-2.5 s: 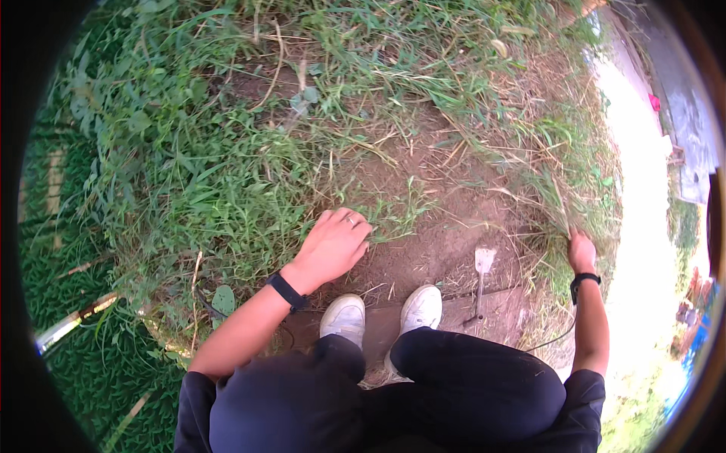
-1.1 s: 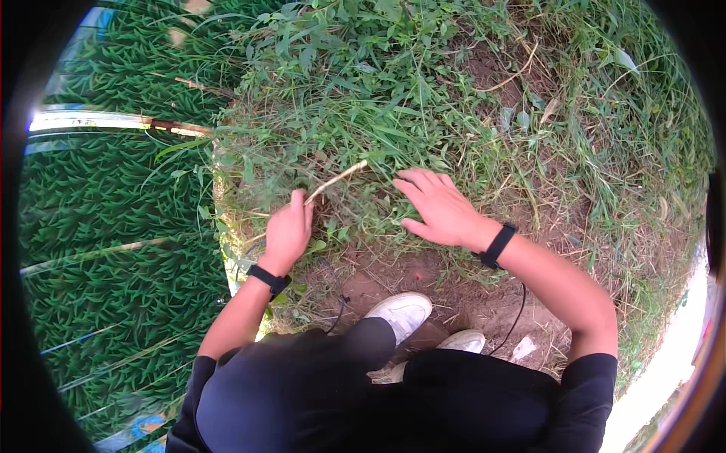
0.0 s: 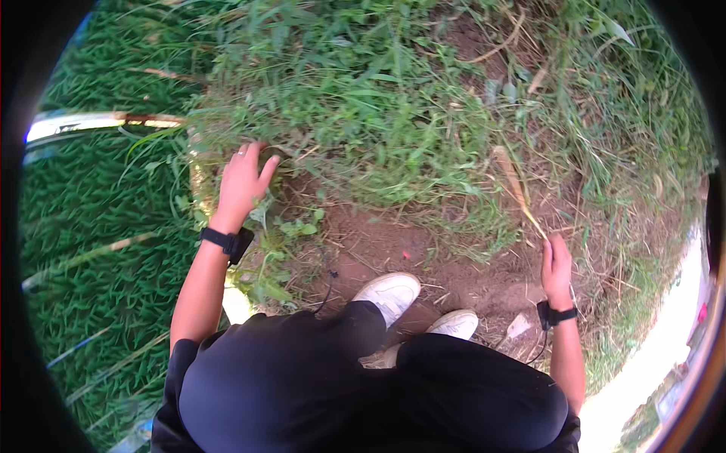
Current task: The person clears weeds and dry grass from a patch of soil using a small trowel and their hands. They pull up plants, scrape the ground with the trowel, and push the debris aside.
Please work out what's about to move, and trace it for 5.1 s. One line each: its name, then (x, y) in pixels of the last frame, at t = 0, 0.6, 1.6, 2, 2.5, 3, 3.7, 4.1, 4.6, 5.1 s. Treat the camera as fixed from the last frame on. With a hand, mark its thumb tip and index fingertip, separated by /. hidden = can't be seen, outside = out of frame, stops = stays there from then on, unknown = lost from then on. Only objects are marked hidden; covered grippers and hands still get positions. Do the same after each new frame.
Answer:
small metal trowel: (513, 333) (500, 337) (514, 303) (520, 237) (503, 248) (504, 231) (497, 239) (511, 227) (570, 160) (591, 125)
large clump of leafy weeds: (363, 164) (363, 164) (393, 165) (381, 173) (364, 179) (334, 194) (350, 192) (331, 197) (195, 146) (170, 95)
left hand: (274, 157)/(260, 143) (297, 161)/(283, 146) (382, 145)/(382, 132) (375, 171)/(370, 155) (342, 183)/(332, 174) (305, 216)/(300, 217) (333, 214)/(348, 194) (317, 218)/(307, 216) (179, 129)/(188, 129) (140, 118)/(137, 97)
right hand: (542, 247)/(540, 246) (467, 356)/(485, 354) (495, 342)/(495, 354) (512, 292)/(519, 303) (497, 301)/(504, 311) (498, 287)/(508, 297) (490, 292)/(499, 304) (521, 283)/(531, 287) (575, 174)/(585, 179) (624, 160)/(634, 163)

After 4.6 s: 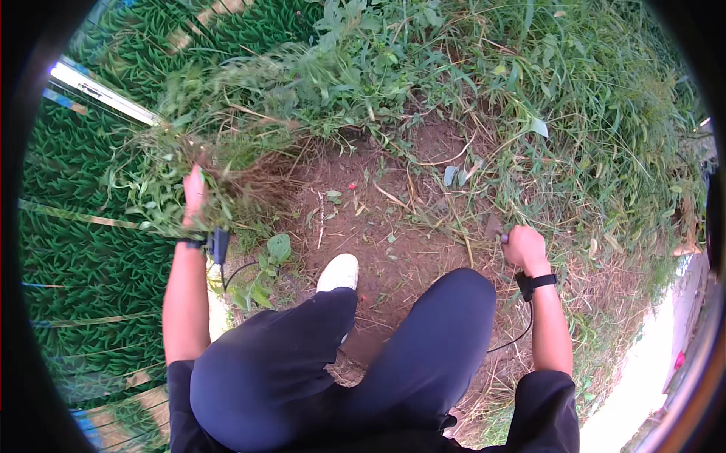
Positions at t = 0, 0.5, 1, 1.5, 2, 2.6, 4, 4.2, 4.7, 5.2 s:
small metal trowel: (496, 230) (510, 211) (335, 205) (350, 221) (349, 213) (356, 217) stops
large clump of leafy weeds: (204, 176) (189, 122) (179, 141) (174, 178) (215, 239) (212, 241) (326, 219) (388, 209) (530, 278) hidden
left hand: (197, 158)/(202, 160) (161, 132)/(163, 112) (163, 116)/(173, 113) (168, 163)/(178, 155) (196, 245)/(207, 237) (184, 232)/(195, 226) (304, 206)/(323, 192) (349, 202)/(368, 197) (355, 201)/(359, 209) (350, 193)/(352, 199)
right hand: (501, 242)/(511, 246) (529, 225)/(541, 227) (334, 216)/(348, 221) (355, 230)/(372, 237) (352, 225)/(369, 229) (323, 226)/(321, 187) (392, 240)/(394, 238) (473, 216)/(475, 215) (572, 356)/(571, 356) outside

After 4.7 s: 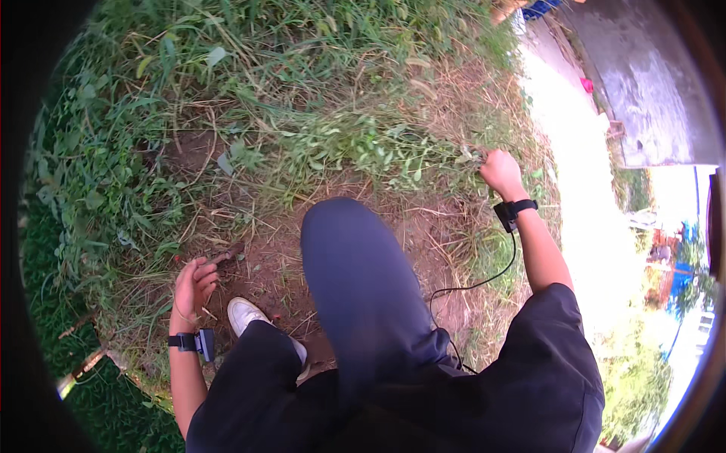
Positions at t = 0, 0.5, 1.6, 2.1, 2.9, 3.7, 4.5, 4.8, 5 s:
small metal trowel: (227, 254) (227, 254) (227, 254) (227, 254) (212, 256) (223, 295) (232, 317) stops
broad-leaved weed: hidden hidden (254, 386) (247, 399) (219, 362) hidden hidden hidden hidden
left hand: (188, 261)/(200, 261) (182, 260)/(190, 259) (236, 380)/(232, 383) (225, 406)/(234, 409) (243, 367)/(240, 357) (236, 350)/(245, 357) (235, 351)/(241, 357) (240, 353)/(246, 358) (247, 363)/(260, 369)
right hand: (486, 168)/(487, 169) (500, 355)/(507, 356) (227, 303)/(216, 297) (229, 359)/(221, 355) (226, 258)/(216, 245) (223, 286)/(221, 281) (247, 311)/(242, 308) (242, 309)/(240, 304) (234, 305)/(234, 299)

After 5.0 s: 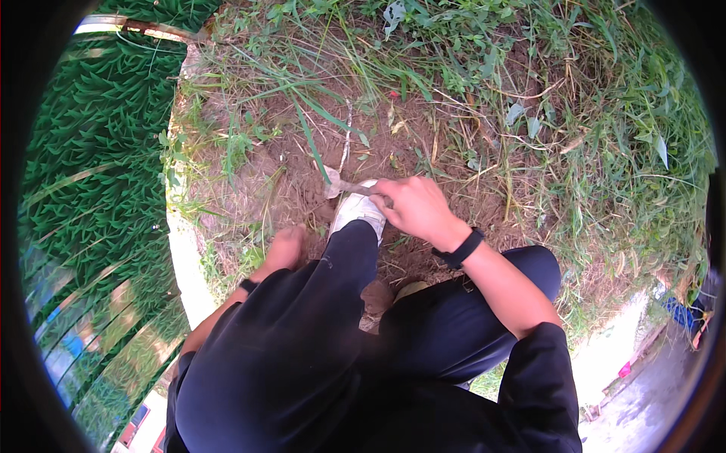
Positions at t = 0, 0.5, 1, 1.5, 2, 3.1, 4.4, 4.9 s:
small metal trowel: (349, 187) (385, 145) (362, 146) (373, 167) (376, 168) (378, 169) (385, 172) (389, 168)
thin brown twig: hidden (297, 180) (297, 180) (325, 170) (286, 217) (272, 209) hidden hidden
left hand: (293, 221)/(296, 238) (261, 217)/(255, 222) (281, 195)/(274, 192) (294, 187)/(295, 212) (247, 236)/(239, 234) (256, 230)/(246, 233) (250, 274)/(248, 278) (286, 307)/(275, 303)
right hand: (377, 200)/(382, 194) (416, 163)/(420, 157) (396, 172)/(397, 163) (412, 190)/(414, 188) (415, 182)/(419, 180) (415, 186)/(416, 179) (427, 184)/(420, 173) (433, 187)/(426, 171)

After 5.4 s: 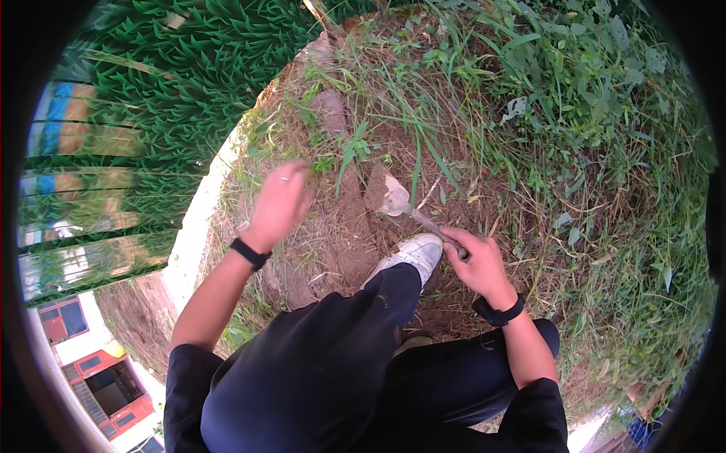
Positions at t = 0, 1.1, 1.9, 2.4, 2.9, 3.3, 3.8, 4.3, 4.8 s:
small metal trowel: (414, 214) (361, 191) (366, 194) (362, 204) (338, 183) (330, 158) (377, 188) (397, 202) (522, 230)
small tuft of grass and weeds: (272, 142) (272, 142) (269, 123) (264, 126) (247, 145) (237, 216) hidden hidden hidden
left hand: (310, 194)/(308, 173) (304, 152)/(310, 118) (285, 155)/(287, 137) (280, 153)/(279, 152) (250, 176)/(244, 176) (231, 260)/(221, 248) (320, 124)/(322, 98) (353, 169)/(351, 159) (389, 146)/(387, 129)
right hand: (447, 248)/(444, 232) (377, 229)/(373, 205) (392, 233)/(383, 211) (386, 239)/(379, 217) (362, 219)/(351, 196) (354, 205)/(346, 180) (395, 236)/(389, 215) (423, 239)/(415, 222) (526, 263)/(528, 247)

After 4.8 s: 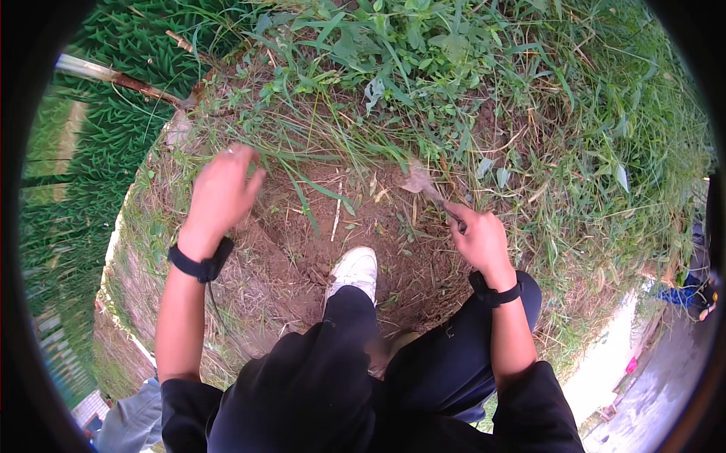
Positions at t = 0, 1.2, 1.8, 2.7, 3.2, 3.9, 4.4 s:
small metal trowel: (432, 194) (285, 145) (264, 132) (320, 180) (489, 144) (531, 235) (519, 246)
long-bladed grass clump: (289, 159) (200, 108) (188, 105) (191, 97) (323, 198) hidden hidden
left hand: (257, 177)/(250, 162) (214, 107)/(214, 127) (207, 112)/(204, 132) (206, 104)/(202, 129) (306, 228)/(304, 227) (391, 179)/(409, 152) (398, 161)/(397, 145)
right hand: (453, 224)/(448, 208) (306, 171)/(302, 159) (278, 147)/(275, 139) (341, 199)/(333, 186) (506, 177)/(507, 166) (548, 247)/(546, 246) (524, 276)/(524, 278)

